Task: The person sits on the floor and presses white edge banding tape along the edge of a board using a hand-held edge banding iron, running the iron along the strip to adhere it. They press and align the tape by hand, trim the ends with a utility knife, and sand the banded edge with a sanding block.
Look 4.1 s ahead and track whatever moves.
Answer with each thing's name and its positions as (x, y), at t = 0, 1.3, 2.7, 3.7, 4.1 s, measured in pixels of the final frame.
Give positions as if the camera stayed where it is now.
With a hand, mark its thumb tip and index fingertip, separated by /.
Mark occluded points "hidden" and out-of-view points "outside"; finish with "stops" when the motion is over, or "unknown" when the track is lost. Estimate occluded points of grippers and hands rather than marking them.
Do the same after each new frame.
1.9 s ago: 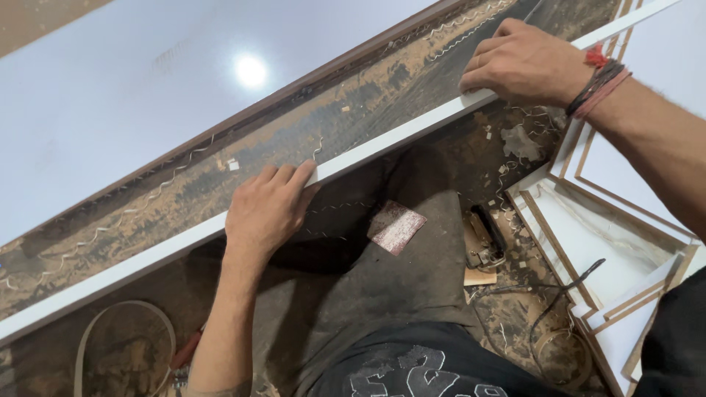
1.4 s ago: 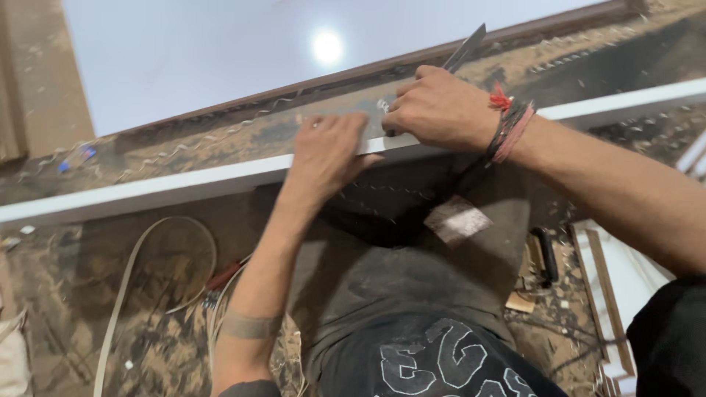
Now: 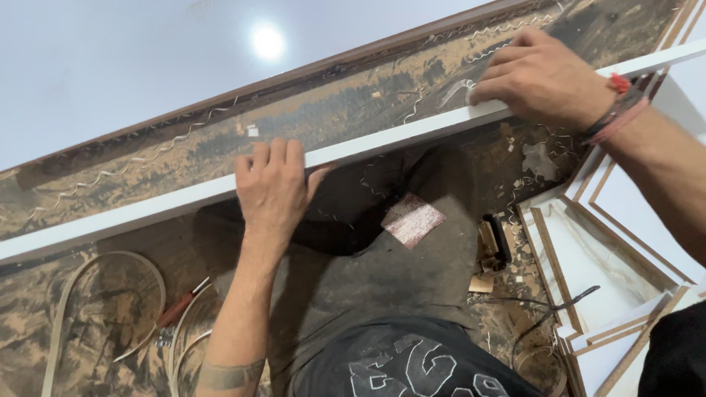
long white laminated board: (370, 149) (328, 149) (282, 178) (347, 149) (354, 142)
slotted metal plane blade: (524, 46) (432, 55) (56, 166) (377, 300) (397, 293)
small sandpaper piece: (413, 219) (413, 219) (413, 219) (413, 219) (390, 237)
left hand: (331, 168)/(293, 160) (231, 194)/(177, 187) (127, 221)/outside (289, 181)/(276, 158) (364, 203)/(357, 170)
right hand: (492, 89)/(471, 100) (416, 97)/(394, 103) (54, 215)/(57, 216) (375, 288)/(375, 275) (394, 224)/(397, 207)

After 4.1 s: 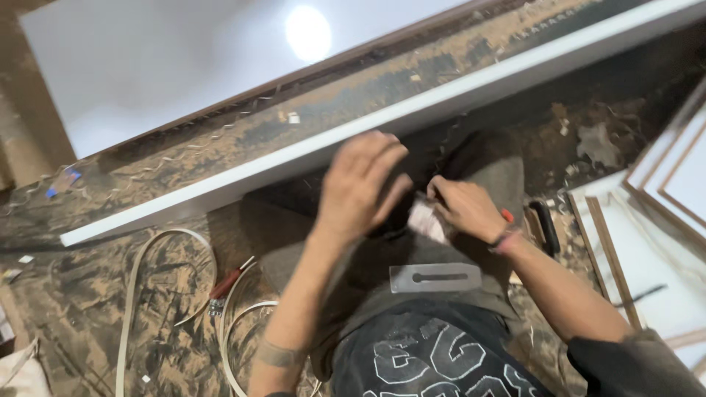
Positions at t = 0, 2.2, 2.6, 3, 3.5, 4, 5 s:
long white laminated board: (392, 119) (389, 128) (397, 125) (395, 118) (394, 114) (401, 108) (405, 110)
small sandpaper piece: (428, 219) (279, 329) (257, 141) (126, 217) (241, 159) (345, 116) (206, 168)
left hand: (400, 182)/(394, 147) (282, 324)/(270, 318) (261, 187)/(264, 130) (157, 201)/(159, 193) (267, 163)/(265, 159) (362, 129)/(354, 124) (251, 167)/(242, 159)
right hand: (432, 207)/(436, 189) (427, 131)/(437, 111) (425, 129)/(437, 101) (415, 115)/(439, 94) (418, 108)/(440, 87) (429, 101)/(443, 79) (459, 95)/(489, 66)

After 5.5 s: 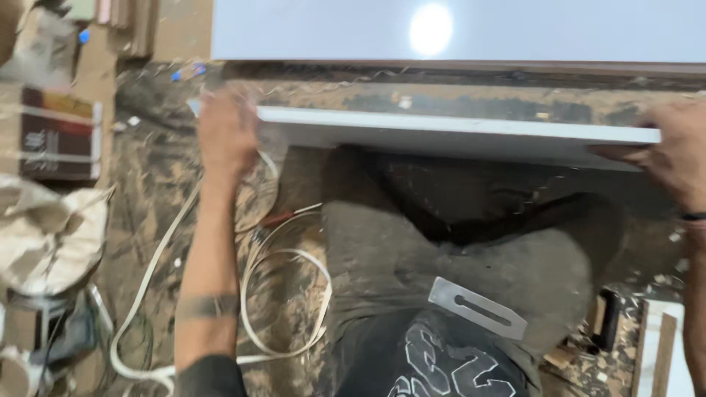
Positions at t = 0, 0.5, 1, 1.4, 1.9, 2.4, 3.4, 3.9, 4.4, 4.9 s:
long white laminated board: (513, 141) (515, 130) (485, 127) (480, 129) (474, 116) (442, 135) (430, 141) (425, 140) (429, 140) (420, 135)
small sandpaper piece: (226, 106) (315, 86) (506, 95) (258, 66) (235, 71) (284, 65) (517, 133) (524, 131) (373, 102) (238, 78)
left hand: (266, 107)/(260, 92) (355, 103)/(344, 67) (507, 119)/(523, 81) (305, 88)/(285, 44) (281, 60)/(264, 23) (314, 86)/(308, 49) (518, 156)/(518, 140) (524, 161)/(527, 145) (400, 130)/(397, 110) (281, 79)/(269, 45)
right hand: (598, 147)/(640, 135) (599, 138)/(642, 132) (569, 141)/(612, 120) (535, 141)/(591, 129) (607, 134)/(671, 121) (516, 140)/(560, 119) (579, 170)/(623, 154) (586, 168)/(618, 154) (569, 167)/(617, 160) (562, 164)/(622, 156)

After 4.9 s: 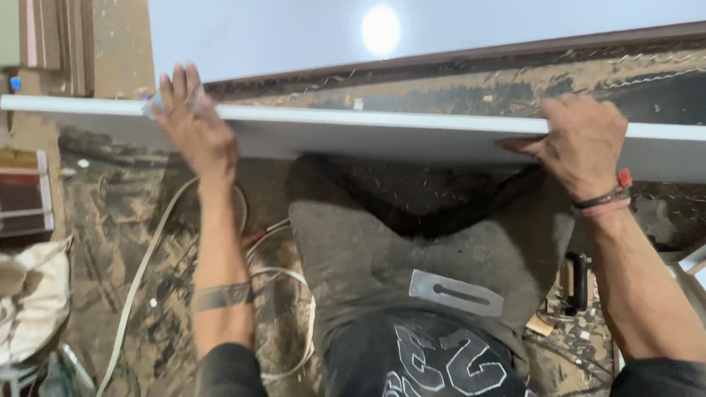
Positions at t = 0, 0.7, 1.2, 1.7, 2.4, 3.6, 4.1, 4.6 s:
long white laminated board: (370, 135) (360, 130) (352, 133) (340, 137) (343, 138) (349, 139) (356, 132) (354, 142)
small sandpaper piece: (176, 105) (187, 101) (147, 109) (172, 106) (262, 113) (182, 103) (304, 96) (440, 77)
left hand: (221, 100)/(204, 69) (238, 103)/(231, 70) (200, 99)/(187, 72) (233, 110)/(232, 105) (309, 128)/(300, 116) (242, 104)/(218, 67) (341, 124)/(332, 91) (409, 83)/(437, 69)
right hand: (502, 142)/(552, 126) (580, 151)/(631, 128) (451, 136)/(488, 117) (446, 144)/(487, 124) (567, 156)/(614, 138) (552, 152)/(610, 141) (555, 149)/(612, 135) (540, 146)/(568, 77)

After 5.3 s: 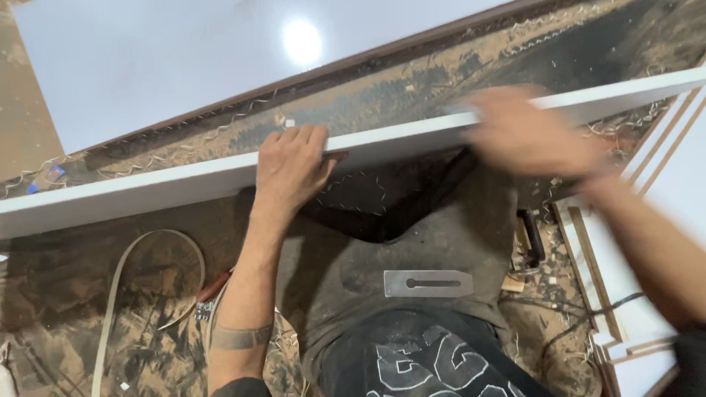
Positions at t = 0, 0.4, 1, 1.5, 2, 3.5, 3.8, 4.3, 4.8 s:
long white laminated board: (309, 160) (315, 158) (319, 161) (329, 156) (333, 156) (343, 153) (341, 154) (334, 158) (334, 158)
small sandpaper piece: (474, 107) (614, 84) (647, 87) (563, 83) (461, 98) (623, 71) (578, 99) (571, 98) (583, 93)
left hand: (335, 160)/(318, 144) (334, 157)/(308, 146) (332, 160)/(305, 152) (328, 157)/(304, 146) (325, 154)/(301, 146) (317, 159)/(294, 152) (318, 160)/(294, 153) stops
right hand: (469, 139)/(465, 108) (573, 124)/(568, 89) (593, 122)/(593, 91) (516, 119)/(526, 76) (447, 144)/(447, 100) (603, 117)/(593, 79) (539, 127)/(530, 102) (540, 132)/(536, 108) (539, 127)/(531, 112)

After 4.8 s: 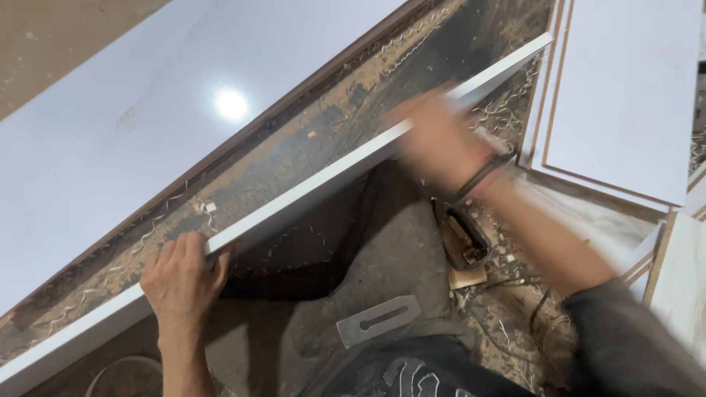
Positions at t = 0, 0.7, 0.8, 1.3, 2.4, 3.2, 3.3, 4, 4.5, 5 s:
long white laminated board: (243, 237) (238, 242) (238, 241) (242, 232) (214, 257) (292, 270) (282, 254) (293, 240) (303, 217) (296, 219)
small sandpaper piece: (430, 106) (268, 205) (264, 203) (471, 115) (363, 254) hidden hidden hidden hidden hidden
left hand: (229, 248)/(199, 255) (229, 252)/(203, 250) (227, 254)/(202, 250) (223, 252)/(199, 251) (95, 337)/(66, 336) outside/(256, 390) (273, 396)/(265, 383) (267, 387)/(257, 374) (268, 384)/(258, 370) (270, 390)/(259, 375)
right hand: (414, 142)/(404, 131) (304, 219)/(274, 198) (308, 218)/(271, 200) (473, 126)/(486, 96) (287, 216)/(269, 203) (443, 250)/(434, 248) (450, 244)/(441, 244) (455, 240)/(441, 236) (501, 191)/(495, 170) (521, 162)/(524, 128)

